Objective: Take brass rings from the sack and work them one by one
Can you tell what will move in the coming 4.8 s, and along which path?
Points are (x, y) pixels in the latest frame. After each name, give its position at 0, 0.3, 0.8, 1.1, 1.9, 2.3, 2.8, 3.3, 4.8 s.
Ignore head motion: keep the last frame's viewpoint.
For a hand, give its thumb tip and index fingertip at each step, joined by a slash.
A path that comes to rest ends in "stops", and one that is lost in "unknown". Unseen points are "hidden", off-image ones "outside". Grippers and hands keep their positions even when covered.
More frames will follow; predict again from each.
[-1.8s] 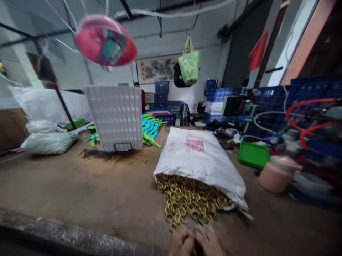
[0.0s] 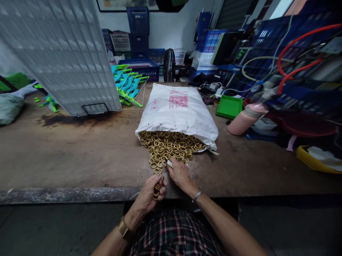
small white-handled trimming knife: (169, 164) (168, 161) (179, 166) (179, 169) (179, 171) (176, 176) (173, 178) (162, 165) (176, 170)
handful of brass rings: (157, 190) (155, 188) (159, 183) (161, 180) hidden hidden hidden (152, 195) hidden
brass ring: hidden hidden (174, 170) (173, 178) (171, 177) (170, 176) (169, 178) hidden hidden
left hand: (161, 174)/(162, 182) (159, 175)/(162, 175) (167, 172)/(166, 172) (171, 176)/(175, 176) (173, 177)/(171, 183) (170, 175)/(169, 182) (168, 177)/(168, 185) (157, 178)/(159, 184) (167, 174)/(166, 181)
right hand: (170, 164)/(170, 164) (170, 164)/(170, 162) (175, 168)/(175, 171) (171, 175)/(174, 175) (172, 172)/(175, 178) (177, 178)/(174, 181) (177, 184)/(172, 180) (165, 168)/(160, 163) (172, 171)/(172, 176)

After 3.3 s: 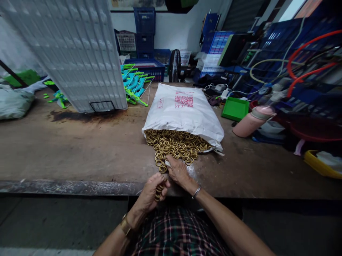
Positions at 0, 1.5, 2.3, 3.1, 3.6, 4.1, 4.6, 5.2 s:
small white-handled trimming knife: (167, 163) (181, 169) (178, 166) (174, 168) (182, 167) (183, 168) (186, 170) (180, 171)
handful of brass rings: (159, 191) hidden (164, 196) hidden hidden hidden hidden hidden
left hand: (164, 175)/(165, 181) (174, 172)/(172, 178) (174, 194)/(171, 201) unknown
right hand: (170, 167)/(165, 161) (178, 169)/(178, 174) (180, 169)/(177, 168) (177, 169)/(174, 169) (182, 169)/(178, 165) (181, 168)/(177, 163) (179, 172)/(178, 171) (175, 168)/(177, 175)

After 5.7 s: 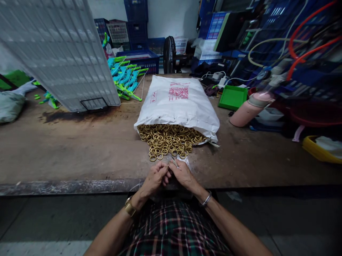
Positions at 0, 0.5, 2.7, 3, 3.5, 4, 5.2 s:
small white-handled trimming knife: (175, 163) (171, 168) hidden (173, 162) (174, 162) (169, 170) (165, 154)
left hand: (170, 166)/(169, 171) (169, 165)/(167, 168) (165, 167)/(165, 170) (164, 167)/(165, 171) (164, 170)/(164, 175) (163, 168)/(163, 174) (150, 165)/(150, 172)
right hand: (170, 162)/(171, 169) (175, 172)/(171, 171) unknown

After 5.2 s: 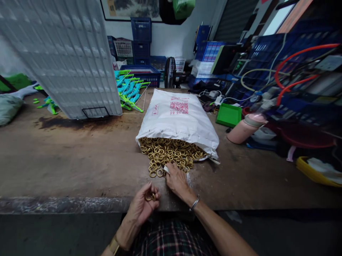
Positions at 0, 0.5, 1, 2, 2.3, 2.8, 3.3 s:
small white-handled trimming knife: (166, 169) (172, 173) (175, 179) (177, 180) (176, 180) (171, 187) (165, 184)
handful of brass rings: (150, 196) (161, 193) (160, 194) hidden hidden hidden hidden
left hand: (152, 182)/(152, 190) (166, 180)/(164, 184) (164, 181)/(163, 185) (171, 186)/(171, 190) (169, 185)/(170, 193) (166, 184)/(166, 192) (163, 189)/(163, 198)
right hand: (169, 173)/(167, 169) (179, 178)/(172, 173) (181, 182)/(174, 176) (171, 179)/(173, 188) (171, 180)/(173, 188) (174, 191)/(170, 194) (171, 188)/(165, 186)

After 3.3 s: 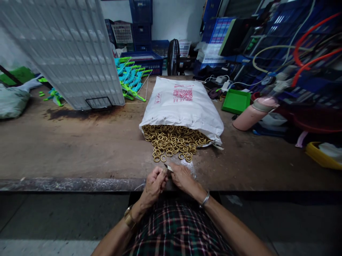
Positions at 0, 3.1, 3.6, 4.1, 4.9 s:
small white-handled trimming knife: (169, 168) hidden hidden hidden (179, 172)

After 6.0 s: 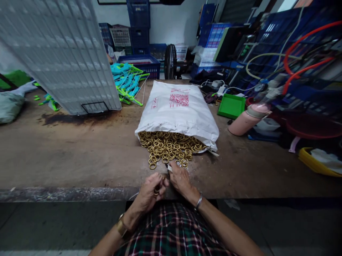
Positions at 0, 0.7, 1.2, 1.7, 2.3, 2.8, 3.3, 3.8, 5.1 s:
small white-handled trimming knife: (169, 168) (168, 164) (173, 167) (171, 169) (167, 175) (165, 175) (177, 163) (175, 165) (170, 168)
handful of brass rings: (157, 189) (151, 183) hidden hidden hidden hidden (153, 187) (152, 185) hidden
left hand: (162, 176)/(166, 185) (155, 170)/(155, 172) (163, 170)/(163, 176) (164, 173)/(163, 179) (161, 171)/(161, 177) (160, 174)/(159, 180) (156, 173)/(157, 178) (155, 174)/(154, 175) (162, 173)/(163, 178)
right hand: (172, 171)/(169, 166) (167, 166)/(165, 164) (166, 168)/(167, 174) (166, 170)/(166, 174) (171, 179)/(166, 178) (170, 179)/(166, 175) (180, 165)/(180, 161) (179, 167)/(175, 164) (164, 167)/(164, 173)

